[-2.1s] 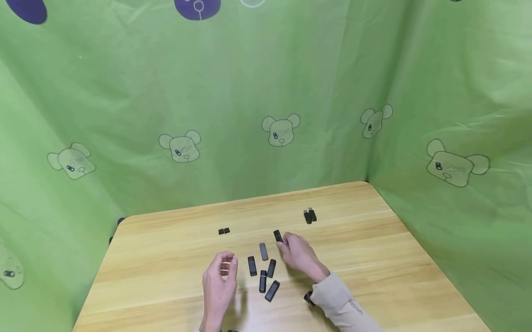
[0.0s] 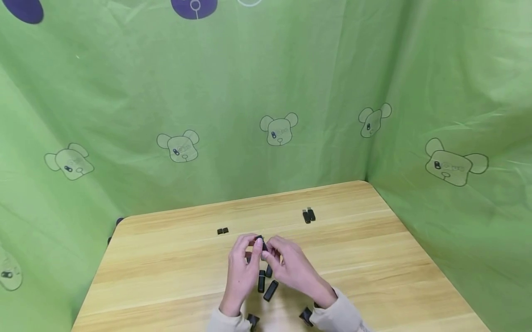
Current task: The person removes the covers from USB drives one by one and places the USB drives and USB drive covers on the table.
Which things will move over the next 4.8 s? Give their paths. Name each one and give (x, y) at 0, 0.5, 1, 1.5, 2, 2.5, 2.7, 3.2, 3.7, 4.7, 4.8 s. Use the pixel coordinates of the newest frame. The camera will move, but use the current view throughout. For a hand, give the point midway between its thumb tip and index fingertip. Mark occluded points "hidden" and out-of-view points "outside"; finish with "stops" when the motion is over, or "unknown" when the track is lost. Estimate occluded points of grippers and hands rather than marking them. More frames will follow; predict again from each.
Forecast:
black USB drive with blue connector: (264, 246) (259, 252) (269, 274) (270, 263) (269, 254) (272, 245) (275, 244) (279, 238) (284, 230) (295, 220) (295, 220)
small black USB cap: (259, 238) (253, 244) (228, 238) (202, 231) (218, 238) (222, 241) (225, 241) (226, 241) (225, 244) stops
right hand: (279, 255) (272, 260) (286, 284) (286, 274) (283, 263) (287, 254) (289, 252) (293, 247) (298, 238) (308, 228) (309, 228)

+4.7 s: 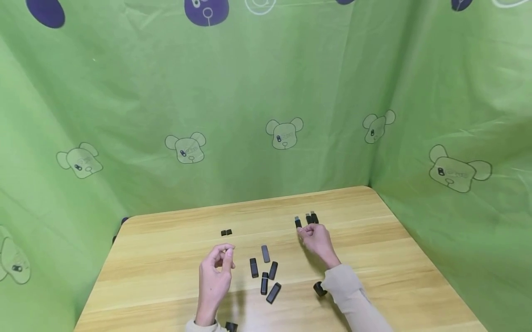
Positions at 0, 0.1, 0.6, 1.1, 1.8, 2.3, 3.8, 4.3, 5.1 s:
small black USB cap: (229, 248) (229, 248) (230, 249) (233, 248) (235, 249) (235, 253) (238, 256) (238, 243) (234, 227)
left hand: (248, 247) (248, 247) (249, 248) (250, 248) (254, 248) (254, 250) (255, 254) (254, 243) (250, 225)
right hand: (312, 231) (312, 231) (314, 231) (314, 233) (314, 231) (311, 232) (315, 219) (313, 219) (309, 241)

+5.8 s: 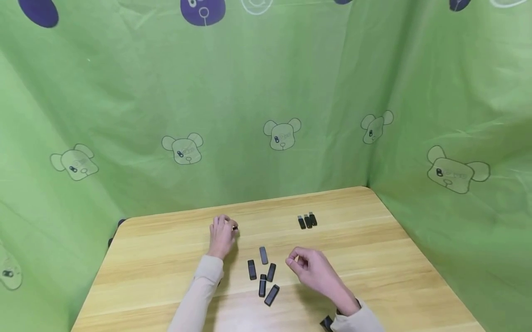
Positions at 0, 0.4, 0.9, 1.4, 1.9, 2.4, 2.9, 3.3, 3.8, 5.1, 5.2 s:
left hand: (250, 228) (251, 230) (249, 230) (249, 226) (244, 231) (240, 249) (246, 264) (250, 271) (249, 274) (252, 278) (252, 278)
right hand: (299, 262) (301, 264) (305, 261) (306, 259) (305, 258) (305, 255) (304, 254) (300, 253) (290, 254) (284, 264) (285, 264)

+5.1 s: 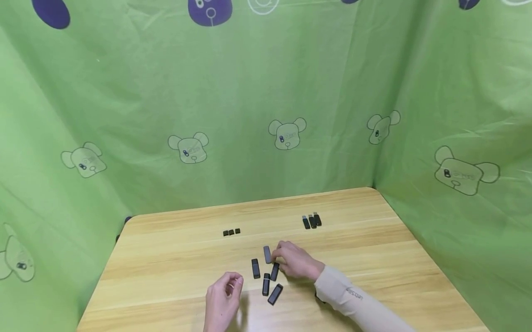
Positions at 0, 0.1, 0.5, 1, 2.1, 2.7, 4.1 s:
black USB drive with silver connector: (275, 270) (275, 270) (275, 269) (274, 268) (265, 238) (264, 246) (267, 251)
small black USB cap: (274, 279) (273, 278) (270, 275) (268, 268) (256, 235) (254, 242) (256, 253)
left hand: (256, 277) (256, 277) (259, 277) (259, 278) (262, 251) (268, 241) (270, 252)
right hand: (288, 263) (288, 264) (290, 266) (291, 267) (281, 240) (279, 247) (279, 252)

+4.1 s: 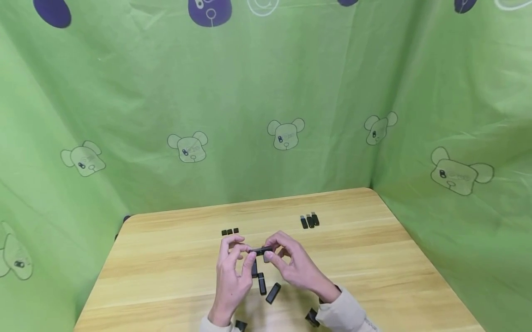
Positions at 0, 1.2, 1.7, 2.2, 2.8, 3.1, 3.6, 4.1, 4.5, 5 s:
black USB drive with silver connector: (265, 250) (259, 259) (260, 262) (272, 258) (285, 229) (286, 219) (293, 209) (297, 215) (298, 222) (298, 224)
small black USB cap: (254, 252) (251, 258) (250, 259) (198, 241) (218, 251) (223, 253) (224, 252) (225, 255) (228, 256) (232, 257)
left hand: (268, 251) (277, 262) (267, 258) (219, 242) (238, 249) (240, 251) (239, 249) (241, 251) (245, 252) (248, 252)
right hand: (277, 251) (269, 259) (268, 263) (284, 259) (299, 233) (300, 223) (308, 216) (310, 222) (310, 227) (311, 231)

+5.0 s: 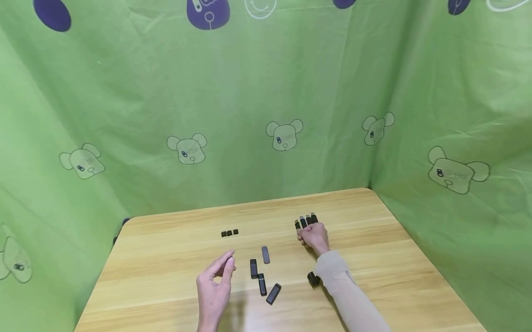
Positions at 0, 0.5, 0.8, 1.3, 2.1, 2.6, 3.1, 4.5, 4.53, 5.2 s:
small black USB cap: (231, 257) (233, 258) (233, 259) (233, 263) (234, 260) (237, 259) (242, 257) (241, 229) stops
left hand: (248, 253) (250, 254) (249, 255) (251, 258) (251, 257) (254, 259) (257, 256) (256, 229) stops
right hand: (311, 232) (311, 232) (309, 231) (308, 230) (310, 224) (310, 221) (309, 220) (312, 247) (311, 248) (313, 257)

